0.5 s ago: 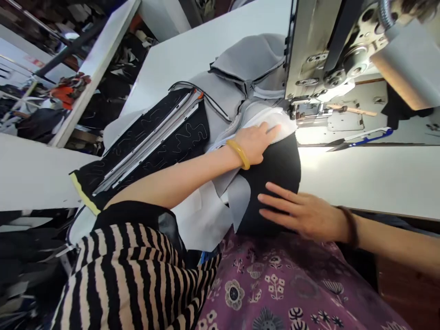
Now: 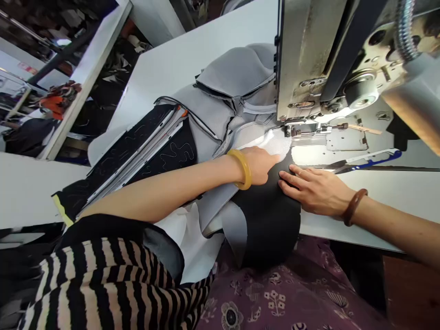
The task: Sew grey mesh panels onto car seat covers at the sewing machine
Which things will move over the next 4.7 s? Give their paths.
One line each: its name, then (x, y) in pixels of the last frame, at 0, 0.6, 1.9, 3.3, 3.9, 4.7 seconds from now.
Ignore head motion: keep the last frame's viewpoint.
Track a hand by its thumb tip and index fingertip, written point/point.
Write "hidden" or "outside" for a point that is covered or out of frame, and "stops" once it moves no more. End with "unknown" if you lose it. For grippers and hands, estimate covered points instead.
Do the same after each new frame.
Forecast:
grey and black car seat cover: (203, 160) (204, 157) (204, 170) (213, 165) (210, 161) (212, 161)
left hand: (260, 174)/(275, 161) (273, 168)/(281, 153) (254, 184)/(269, 162) (277, 162)/(291, 146) (279, 159)/(287, 157) (276, 157)/(286, 151)
right hand: (293, 189)/(280, 184) (296, 180)/(282, 173) (281, 210)/(267, 201) (276, 185)/(268, 183) (275, 187)/(271, 188) (274, 188)/(272, 192)

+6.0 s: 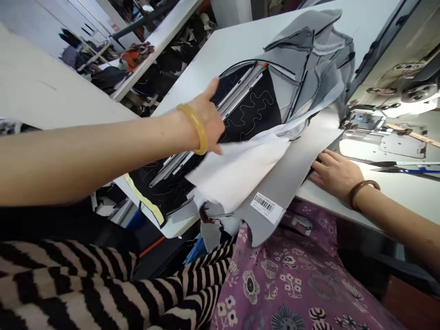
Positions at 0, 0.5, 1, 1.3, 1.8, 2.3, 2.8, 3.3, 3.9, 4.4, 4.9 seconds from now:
grey and black car seat cover: (265, 133) (259, 143) (248, 133) (251, 135) (251, 129) (253, 133) (253, 129) (254, 127) (256, 128) (262, 122) (263, 117)
left hand: (227, 148)/(211, 139) (259, 180)/(278, 180) (235, 116)/(241, 116) (262, 145)/(276, 146) (294, 174)/(313, 150) (314, 161)/(333, 147) (319, 158)/(334, 146) (321, 157)/(335, 144) (317, 164)/(330, 164) (326, 153)/(333, 154) (327, 154)/(324, 159)
right hand: (305, 170)/(306, 166) (301, 173)/(297, 173) (286, 185)/(289, 167) (285, 190)/(287, 191) (302, 174)/(294, 173) (313, 181)/(303, 183) (314, 178)/(311, 183) (315, 180)/(309, 181) (317, 186)/(309, 190) (322, 180)/(311, 181) (325, 179)/(318, 186)

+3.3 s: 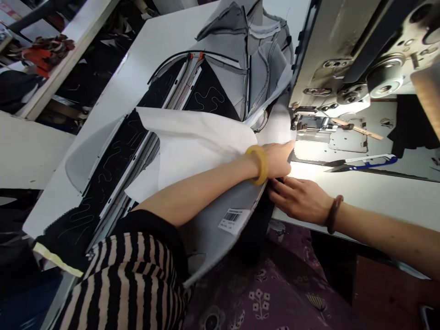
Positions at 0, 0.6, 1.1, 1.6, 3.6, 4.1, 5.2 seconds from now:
grey and black car seat cover: (199, 142) (203, 142) (210, 133) (210, 127) (180, 132) (176, 133) (187, 118)
left hand: (278, 167)/(290, 147) (275, 177)/(289, 171) (282, 161)/(290, 160) (283, 163)/(283, 167) (279, 156)/(286, 151) (279, 159)/(287, 154) (273, 152)/(283, 150)
right hand: (276, 195)/(271, 194) (277, 203)/(272, 205) (282, 194)/(273, 195) (284, 195)/(280, 200) unknown

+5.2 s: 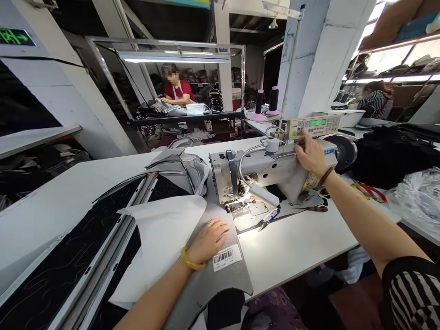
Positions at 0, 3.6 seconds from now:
grey and black car seat cover: (151, 238) outside
left hand: (224, 234)/(231, 229) (209, 171)/(219, 175)

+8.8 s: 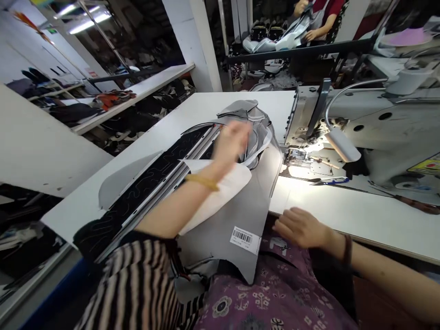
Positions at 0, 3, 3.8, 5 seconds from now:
blue-handled scissors: (331, 181) (331, 181) hidden (351, 251)
right hand: (275, 226)/(283, 229) (297, 243)/(302, 253) (317, 238)/(325, 251) (345, 251)/(346, 249)

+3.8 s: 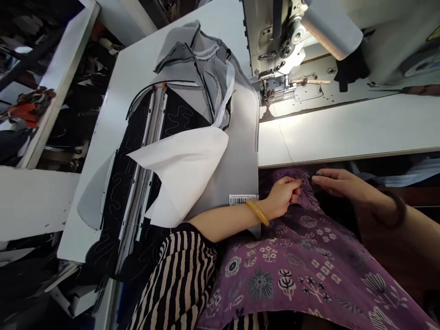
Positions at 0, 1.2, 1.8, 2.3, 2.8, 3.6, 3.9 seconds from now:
grey and black car seat cover: (182, 156) (182, 156) (188, 141) (181, 153) stops
blue-handled scissors: hidden (348, 171) (402, 140) (377, 106) stops
black sewing thread: (286, 147) hidden hidden hidden (262, 129) (267, 117) (259, 97)
left hand: (301, 181)/(296, 184) (284, 161)/(280, 159) (261, 155)/(259, 156) (255, 152)/(255, 156) (257, 139)/(262, 131) (265, 120)/(265, 124) (257, 92)/(257, 98)
right hand: (312, 175)/(322, 183) (341, 173)/(342, 170) (376, 145)/(396, 140) (283, 146)/(285, 141) (265, 130)/(267, 135) (269, 116)/(269, 120) (265, 118)/(260, 114)

